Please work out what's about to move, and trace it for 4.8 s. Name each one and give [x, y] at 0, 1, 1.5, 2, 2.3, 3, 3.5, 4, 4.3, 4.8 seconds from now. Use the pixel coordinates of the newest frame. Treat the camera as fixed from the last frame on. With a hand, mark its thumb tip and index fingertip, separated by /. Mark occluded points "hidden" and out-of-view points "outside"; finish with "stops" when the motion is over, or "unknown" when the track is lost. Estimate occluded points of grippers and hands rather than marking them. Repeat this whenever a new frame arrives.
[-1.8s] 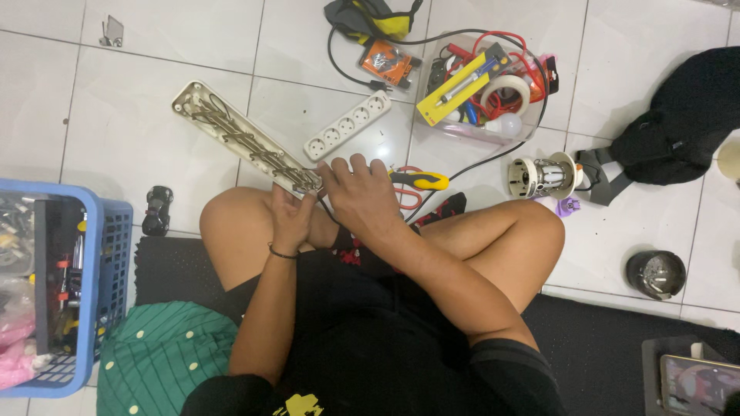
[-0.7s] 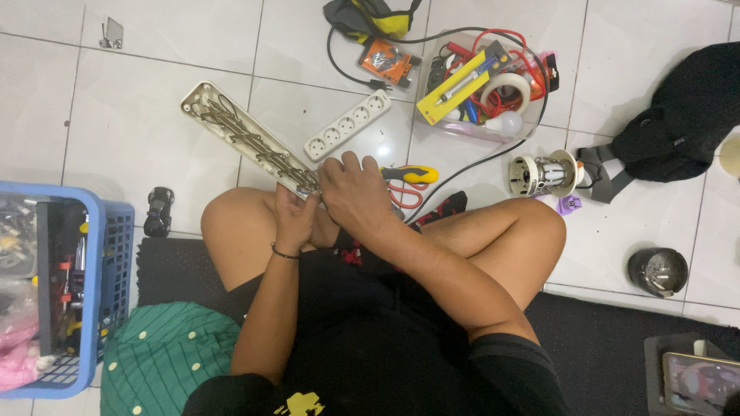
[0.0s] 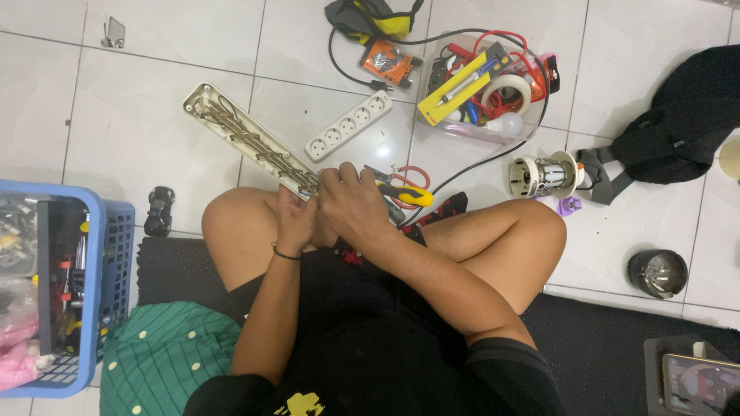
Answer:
opened cream power strip with exposed wiring and black cord: [252, 141] [243, 147] [241, 147] [241, 147] [242, 146] [242, 149] [266, 148] [252, 146] [244, 148] [232, 156]
yellow and black screwdriver: [392, 191] [404, 197] [402, 189] [403, 187] [399, 189] [401, 182] [394, 150] [413, 168] [407, 219] [390, 238]
left hand: [318, 190]/[306, 163] [318, 190]/[305, 167] [316, 191]/[302, 167] [315, 193]/[300, 167] [316, 192]/[300, 167] [318, 191]/[308, 168] [324, 202]/[321, 175] [318, 194]/[311, 171] [314, 192]/[305, 170] [311, 188]/[297, 164]
right hand: [328, 197]/[333, 189] [333, 195]/[324, 171] [328, 196]/[327, 177] [329, 191]/[327, 175] [328, 197]/[326, 176] [329, 198]/[324, 178] [336, 206]/[338, 190] [345, 188]/[336, 167] [336, 202]/[329, 178] [327, 207]/[322, 183]

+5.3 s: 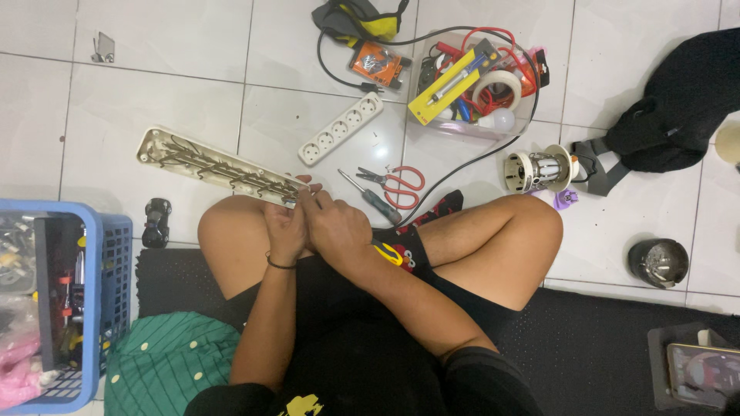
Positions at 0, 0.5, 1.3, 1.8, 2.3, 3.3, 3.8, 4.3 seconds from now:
opened cream power strip with exposed wiring and black cord: [223, 168] [225, 163] [225, 165] [224, 165] [222, 166] [248, 149] [253, 149] [260, 150]
yellow and black screwdriver: [378, 246] [368, 203] [362, 215] [364, 211] [366, 206] [370, 208] stops
left hand: [305, 189]/[307, 176] [305, 188]/[298, 171] [316, 192]/[298, 170] [320, 195]/[301, 170] [305, 189]/[294, 172] [314, 195]/[290, 167] [315, 193]/[299, 174] [323, 196]/[304, 172]
right hand: [312, 217]/[307, 188] [297, 193]/[299, 183] [297, 190]/[297, 176] [295, 188]/[293, 176] [293, 187]/[287, 174] [314, 193]/[314, 187] [310, 192]/[306, 179] [316, 186]/[311, 178]

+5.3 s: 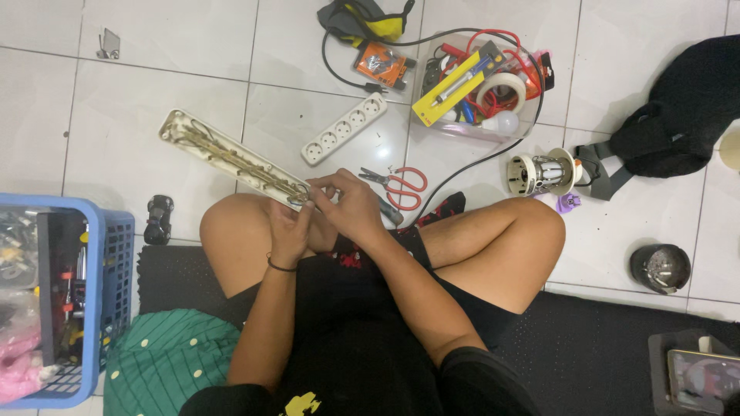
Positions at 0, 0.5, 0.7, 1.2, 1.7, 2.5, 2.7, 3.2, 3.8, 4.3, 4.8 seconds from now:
opened cream power strip with exposed wiring and black cord: [237, 158] [235, 162] [243, 161] [258, 153] [265, 149] [247, 149] [250, 150] [247, 150] [242, 150] [238, 151] [237, 143]
yellow and black screwdriver: hidden hidden hidden [357, 187] [356, 188] [386, 178] [386, 179] [383, 178] [366, 177] [376, 170] [395, 162]
right hand: [314, 192]/[313, 184] [307, 187]/[314, 185] [308, 186]/[317, 186] [332, 175]/[333, 173] [341, 182]/[337, 177] [367, 164]/[369, 153] [368, 160]/[363, 152] [364, 163]/[363, 146] [353, 172]/[352, 151] [364, 166]/[364, 152] [391, 159]/[390, 147]

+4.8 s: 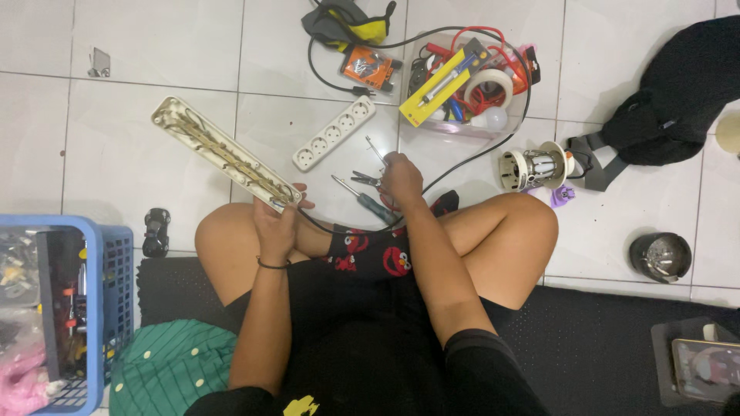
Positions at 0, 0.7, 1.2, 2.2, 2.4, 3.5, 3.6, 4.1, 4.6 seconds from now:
opened cream power strip with exposed wiring and black cord: [228, 154] [238, 151] [307, 117] [246, 148] [242, 150] [249, 146] [249, 149] [248, 149] [246, 156]
yellow and black screwdriver: [385, 164] [415, 190] [423, 192] [419, 177] stops
left hand: [294, 198]/[281, 179] [301, 196]/[284, 178] [334, 193]/[328, 158] [332, 207]/[291, 178] [330, 207]/[290, 179] [329, 210]/[290, 180] [331, 208]/[290, 179] [328, 205]/[288, 180] [327, 207]/[287, 185]
right hand: [382, 161]/[380, 149] [374, 177]/[377, 153] [375, 154]/[376, 146] [333, 226]/[332, 190] [332, 224]/[329, 191] [344, 211]/[336, 191] [337, 216]/[334, 191] [335, 217]/[327, 188] [338, 220]/[325, 190]

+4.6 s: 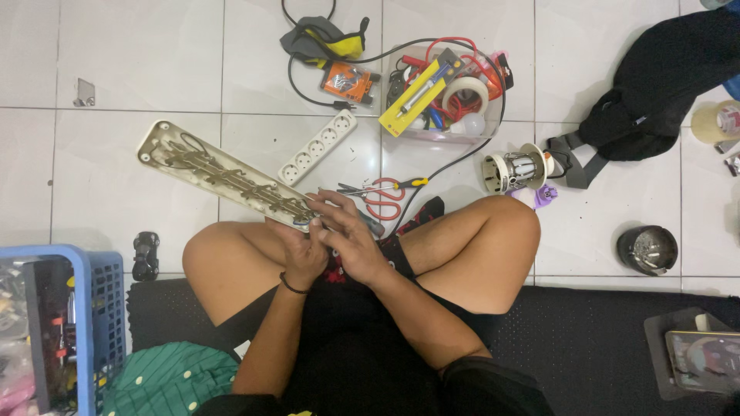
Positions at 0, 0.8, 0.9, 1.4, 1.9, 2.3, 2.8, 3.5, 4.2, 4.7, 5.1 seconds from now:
opened cream power strip with exposed wiring and black cord: [230, 176] [225, 177] [223, 177] [219, 179] [220, 179] [246, 171] [256, 159] [235, 157] [222, 153] [226, 153] [235, 157]
green-handled screwdriver: [365, 220] [365, 220] [365, 220] [365, 220] [365, 220] [365, 220] [365, 220] [365, 220] [333, 213] [255, 232] [236, 233]
left hand: [314, 221]/[274, 201] [314, 219]/[284, 200] [314, 220]/[282, 199] [312, 224]/[291, 199] [316, 224]/[307, 200] [323, 227]/[299, 202] [315, 228]/[300, 195] [299, 208]/[282, 190] [286, 196]/[269, 177] [291, 200]/[275, 184] [295, 204]/[281, 188]
right hand: [325, 233]/[310, 204] [315, 229]/[305, 202] [312, 228]/[304, 203] [310, 242]/[300, 207] [310, 238]/[302, 206] [327, 229]/[314, 205] [350, 204]/[342, 190] [357, 182]/[355, 177] [355, 219]/[364, 204] [357, 234]/[352, 209] [350, 232]/[339, 208]

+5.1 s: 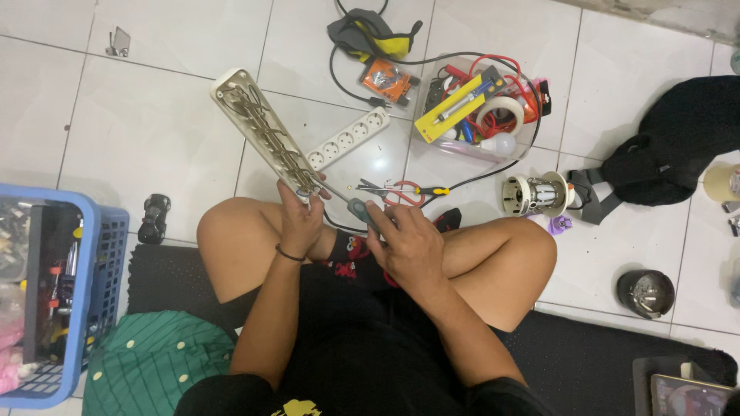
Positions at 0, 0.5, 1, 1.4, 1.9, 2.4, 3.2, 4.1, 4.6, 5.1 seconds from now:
opened cream power strip with exposed wiring and black cord: [265, 134] [269, 135] [272, 134] [277, 133] [271, 132] [267, 131] [269, 132] [286, 134] stops
green-handled screwdriver: [355, 207] [354, 201] [363, 201] [365, 199] [367, 198] [363, 198] [372, 200] [368, 197] [379, 198] [377, 197]

